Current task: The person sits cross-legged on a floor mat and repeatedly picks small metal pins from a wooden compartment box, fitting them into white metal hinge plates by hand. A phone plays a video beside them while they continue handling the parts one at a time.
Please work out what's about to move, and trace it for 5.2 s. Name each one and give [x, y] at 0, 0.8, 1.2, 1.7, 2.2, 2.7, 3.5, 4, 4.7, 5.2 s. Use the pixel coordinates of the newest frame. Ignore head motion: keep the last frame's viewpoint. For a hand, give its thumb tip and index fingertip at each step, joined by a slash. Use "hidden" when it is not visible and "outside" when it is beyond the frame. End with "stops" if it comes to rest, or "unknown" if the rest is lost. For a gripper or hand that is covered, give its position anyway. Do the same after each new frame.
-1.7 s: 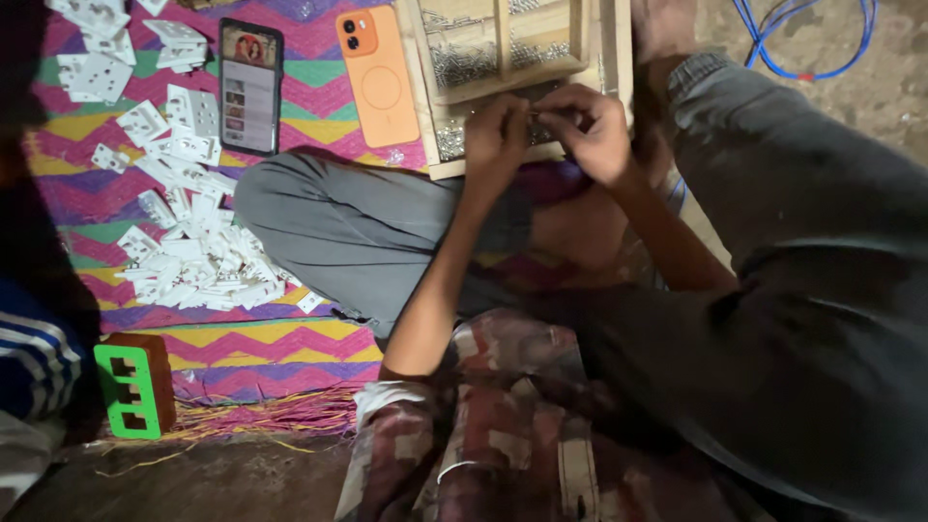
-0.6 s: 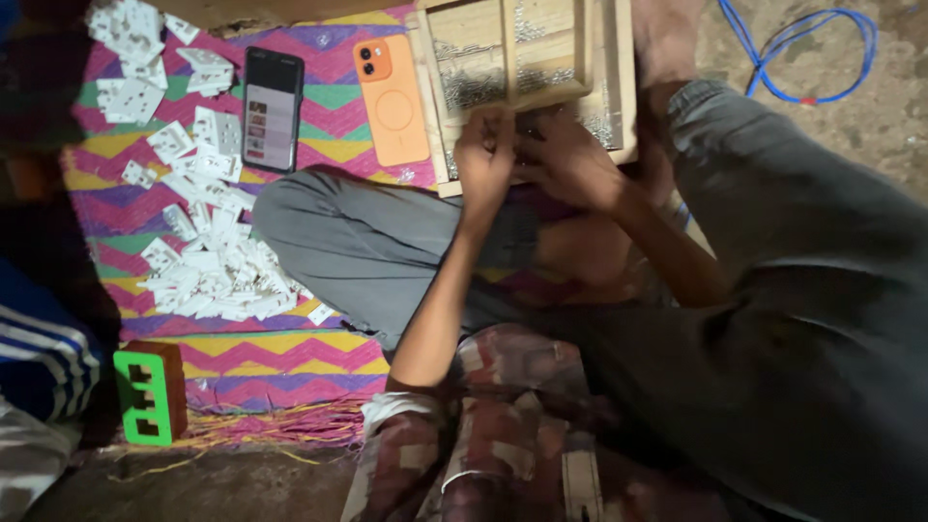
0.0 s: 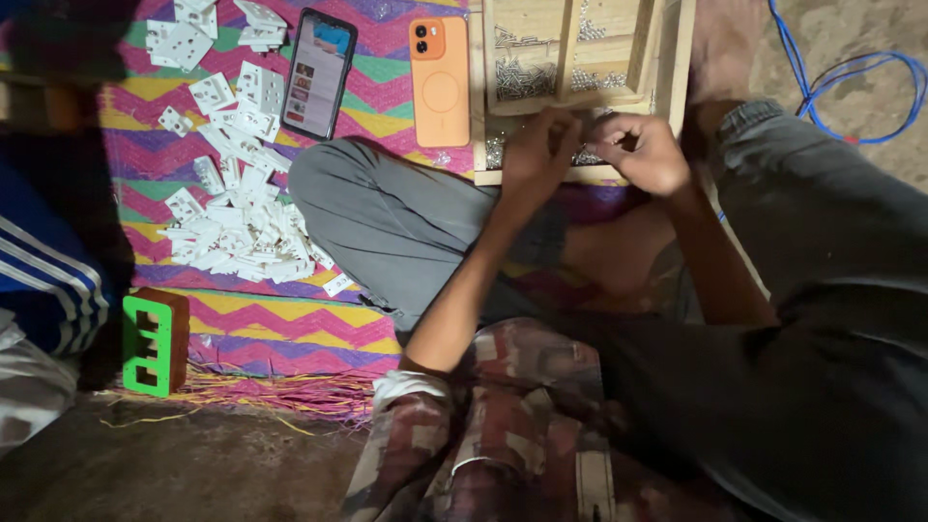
left hand: [576, 127]/[570, 122] [590, 139]/[584, 128] [593, 139]/[589, 128] [600, 138]/[589, 120] [588, 136]/[582, 129] [581, 136]/[579, 134] [579, 140]/[582, 138] [573, 137]/[575, 137] stops
right hand: [594, 148]/[594, 144] [604, 129]/[603, 132] [606, 134]/[602, 138] [610, 126]/[603, 127] [601, 133]/[598, 132] [597, 138]/[587, 132] [598, 133]/[582, 123] [593, 140]/[581, 126] [595, 137]/[585, 125] [589, 148]/[584, 123]

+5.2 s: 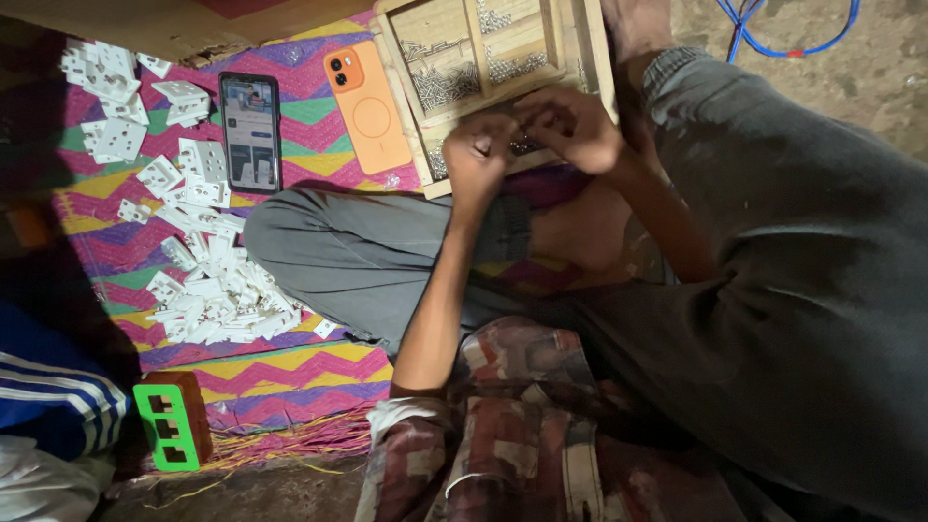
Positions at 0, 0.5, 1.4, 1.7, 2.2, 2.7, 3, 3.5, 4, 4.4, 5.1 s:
left hand: [511, 127]/[512, 125] [511, 121]/[510, 126] [510, 119]/[514, 134] [501, 118]/[506, 143] [431, 100]/[473, 104] [442, 105]/[474, 117] [496, 113]/[501, 118] [527, 127]/[521, 118] [527, 124]/[521, 119] stops
right hand: [530, 132]/[519, 108] [527, 131]/[527, 121] [525, 135]/[528, 120] [522, 139]/[526, 123] [541, 71]/[539, 60] [569, 112]/[573, 113] [553, 120]/[543, 119] [540, 113]/[536, 113] [537, 112]/[534, 113] [536, 119]/[531, 116] [535, 124]/[529, 119]

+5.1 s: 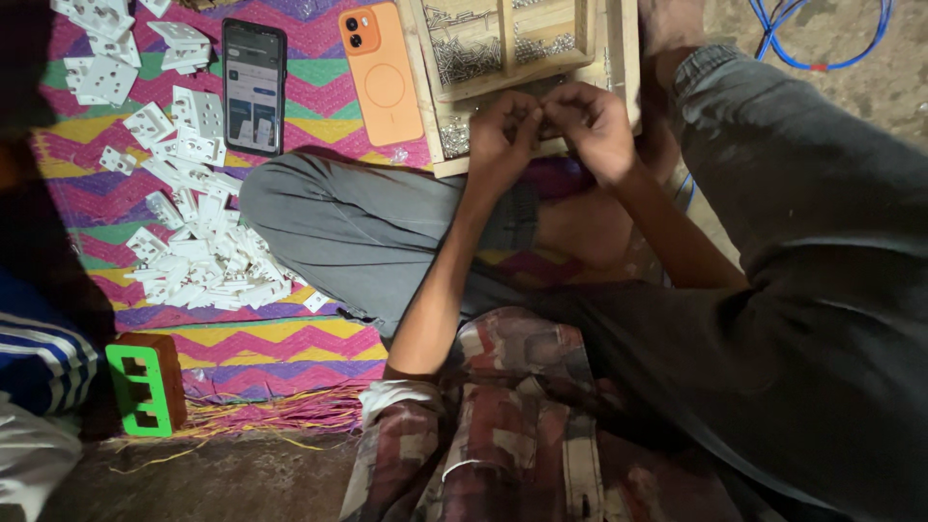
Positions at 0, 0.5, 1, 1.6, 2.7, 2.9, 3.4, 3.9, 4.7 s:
left hand: [540, 112]/[538, 112] [529, 97]/[526, 116] [338, 78]/[270, 57] [328, 67]/[264, 44] [536, 121]/[533, 109] [536, 120]/[535, 111] [529, 116]/[533, 109] [527, 115]/[531, 110] [526, 110]/[523, 122]

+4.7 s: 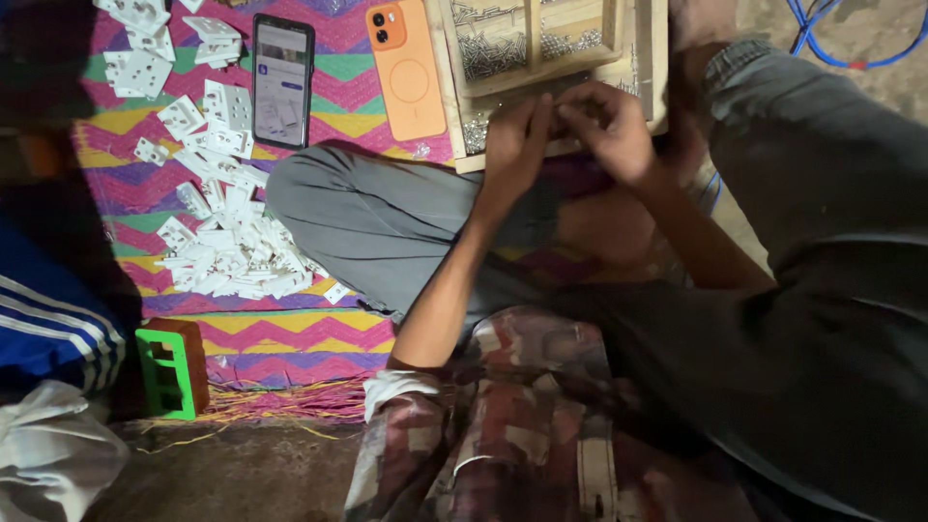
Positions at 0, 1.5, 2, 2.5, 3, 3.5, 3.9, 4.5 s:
left hand: [549, 105]/[546, 118] [464, 67]/[504, 77] [512, 92]/[528, 101] [512, 89]/[527, 98] [552, 106]/[549, 94] [559, 111]/[556, 100] [555, 112]/[549, 107] [561, 117]/[563, 98]
right hand: [566, 115]/[562, 105] [570, 99]/[564, 96] [583, 99]/[589, 85] [577, 131]/[574, 124] [592, 114]/[584, 101] [577, 110]/[571, 97] [570, 120]/[561, 109] [583, 102]/[573, 101]

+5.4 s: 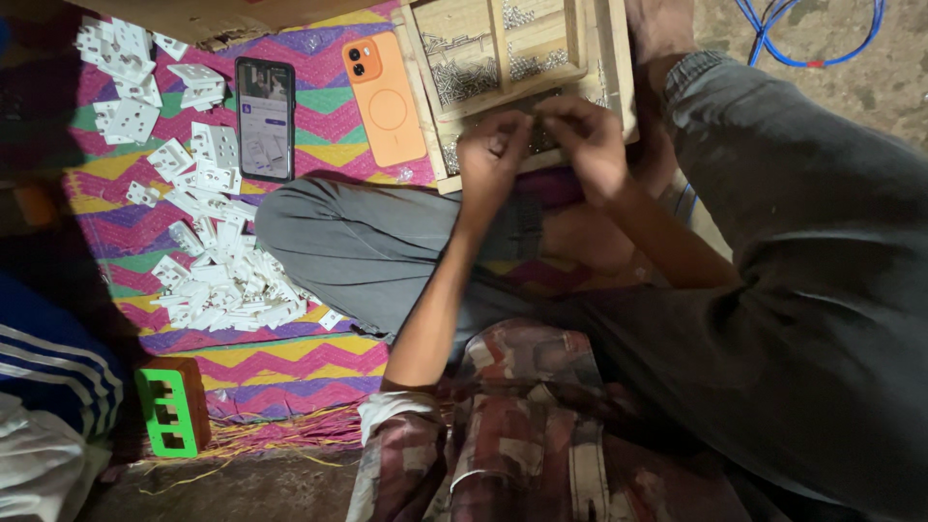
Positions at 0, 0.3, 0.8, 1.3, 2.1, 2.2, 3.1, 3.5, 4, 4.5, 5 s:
left hand: [529, 123]/[526, 119] [527, 123]/[525, 119] [517, 120]/[522, 128] [519, 122]/[521, 130] [474, 105]/[499, 114] [478, 106]/[501, 117] [487, 110]/[504, 123] [522, 123]/[519, 116] [539, 113]/[534, 100] [545, 116]/[537, 109] [537, 107]/[537, 96]
right hand: [546, 122]/[540, 107] [543, 121]/[537, 112] [532, 132]/[531, 122] [534, 135]/[534, 125] [561, 88]/[558, 69] [568, 87]/[570, 69] [556, 152]/[552, 141] [561, 135]/[561, 129] [556, 108]/[552, 100] [566, 90]/[566, 88] [555, 95]/[548, 82]

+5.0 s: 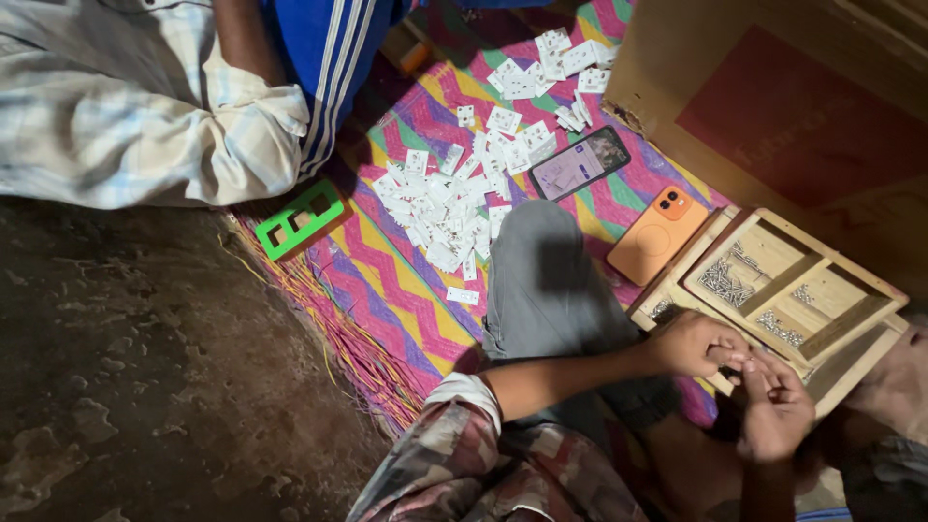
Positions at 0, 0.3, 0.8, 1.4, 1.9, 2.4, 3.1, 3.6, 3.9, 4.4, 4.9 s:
left hand: [738, 359]/[745, 353] [736, 360]/[740, 354] [740, 356]/[730, 350] [708, 349]/[700, 350] [715, 357]/[708, 366] [721, 365]/[705, 367] [723, 329]/[705, 346] [717, 329]/[724, 333] [724, 336]/[721, 344] [723, 332]/[718, 338] [718, 334]/[712, 336]
right hand: [753, 366]/[756, 353] [753, 364]/[749, 356] [742, 364]/[752, 351] [712, 366]/[735, 351] [713, 375]/[734, 361] [715, 383]/[734, 369] [728, 388]/[749, 378] [785, 369]/[808, 364] [762, 381]/[761, 384] [715, 381]/[721, 370] [713, 388]/[715, 379]

